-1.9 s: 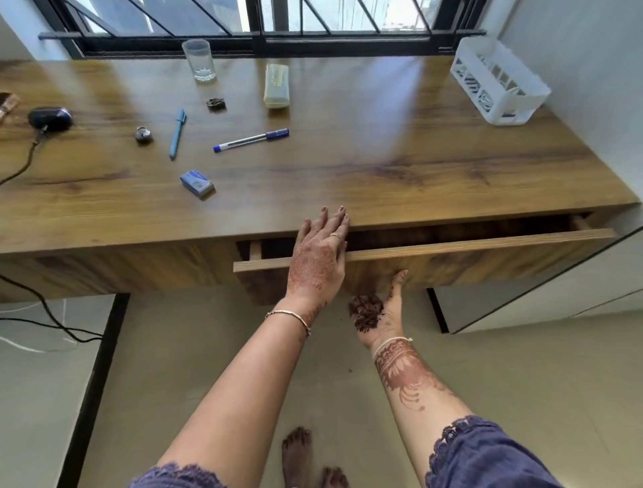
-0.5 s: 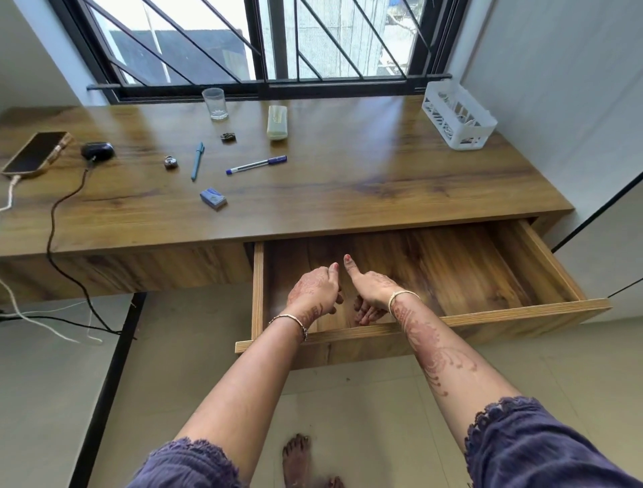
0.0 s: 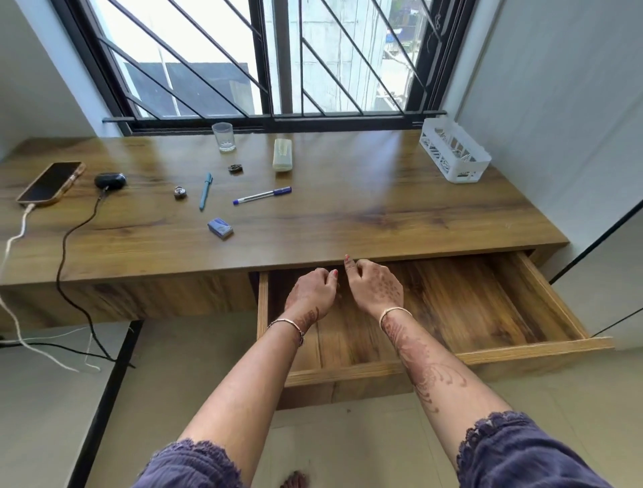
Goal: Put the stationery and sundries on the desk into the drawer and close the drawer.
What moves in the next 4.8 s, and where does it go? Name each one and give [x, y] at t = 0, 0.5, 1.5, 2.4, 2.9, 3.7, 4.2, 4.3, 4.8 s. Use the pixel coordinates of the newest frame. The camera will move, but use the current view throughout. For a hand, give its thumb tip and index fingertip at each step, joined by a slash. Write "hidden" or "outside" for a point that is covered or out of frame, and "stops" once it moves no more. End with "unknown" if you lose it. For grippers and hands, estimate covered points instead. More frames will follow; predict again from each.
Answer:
teal pen: [205, 191] [205, 191] [209, 185] [297, 286] [302, 320] [297, 309] [293, 329] stops
blue-capped ballpoint pen: [262, 195] [262, 195] [263, 187] [323, 286] [314, 327] [314, 321] [310, 326] stops
left hand: [337, 267]/[338, 284] [254, 213]/[259, 217] [207, 193]/[208, 191] [304, 289]/[302, 291] [297, 314]/[291, 305] [294, 312]/[290, 298] [300, 282]/[296, 275] [294, 272]/[290, 265] [210, 224]/[210, 217]
right hand: [347, 254]/[353, 277] [278, 212]/[278, 207] [266, 189]/[271, 184] [318, 281]/[321, 281] [308, 319]/[316, 319] [310, 311]/[322, 310] [310, 274]/[318, 279] [307, 261]/[315, 265] [234, 228]/[245, 219]

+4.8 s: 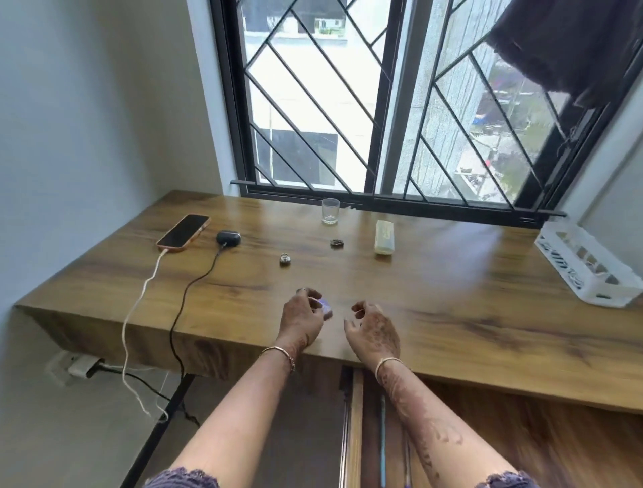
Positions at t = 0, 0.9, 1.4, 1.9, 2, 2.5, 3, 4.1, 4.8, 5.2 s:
small blue box: [323, 308] [317, 290] [323, 291] [383, 340] [397, 354] [455, 420] [453, 444] stops
small round silver trinket: [284, 260] [285, 258] [295, 271] [352, 320] [368, 338] [412, 408] [424, 436] [427, 445] stops
left hand: [316, 305]/[317, 297] [289, 264]/[281, 249] [301, 279]/[296, 265] [360, 336]/[352, 312] [378, 358]/[369, 332] [420, 428]/[412, 397] [431, 456]/[419, 422] [421, 369]/[419, 348] [327, 255]/[325, 244] [340, 244]/[336, 233]
right hand: [339, 315]/[349, 306] [304, 290]/[314, 280] [313, 294]/[323, 285] [373, 351]/[382, 334] [391, 367]/[401, 349] [444, 429]/[451, 410] [460, 447]/[461, 423] [440, 380]/[444, 346] [368, 264]/[395, 250] [370, 243]/[401, 232]

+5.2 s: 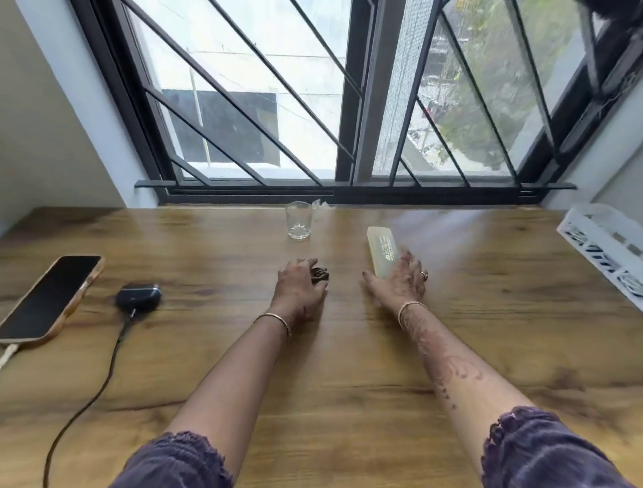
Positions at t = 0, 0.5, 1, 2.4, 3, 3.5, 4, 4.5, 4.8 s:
small dark clip: [318, 274] [350, 302] [512, 486] outside outside hidden hidden hidden hidden
pale yellow plastic case: [383, 252] [412, 277] [591, 477] outside outside outside stops
left hand: [325, 279]/[314, 259] [360, 312]/[350, 290] outside/[513, 467] outside outside outside [348, 345]/[337, 319] [299, 245]/[282, 234] [303, 228]/[291, 219]
right hand: [368, 269]/[407, 247] [409, 298]/[440, 275] outside/[624, 485] outside outside outside [372, 347]/[417, 299] [297, 245]/[329, 215] [294, 226]/[313, 205]

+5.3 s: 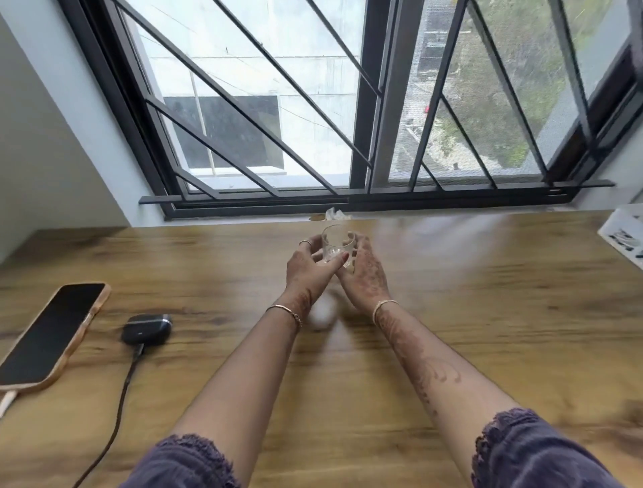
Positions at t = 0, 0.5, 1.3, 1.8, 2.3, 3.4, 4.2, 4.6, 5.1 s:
small clear glass: [338, 247] [473, 361] outside outside outside outside outside hidden hidden
left hand: [347, 257]/[327, 239] [516, 390]/[450, 337] outside outside outside outside outside outside outside
right hand: [332, 261]/[349, 235] [458, 382]/[485, 329] outside outside outside outside outside outside outside

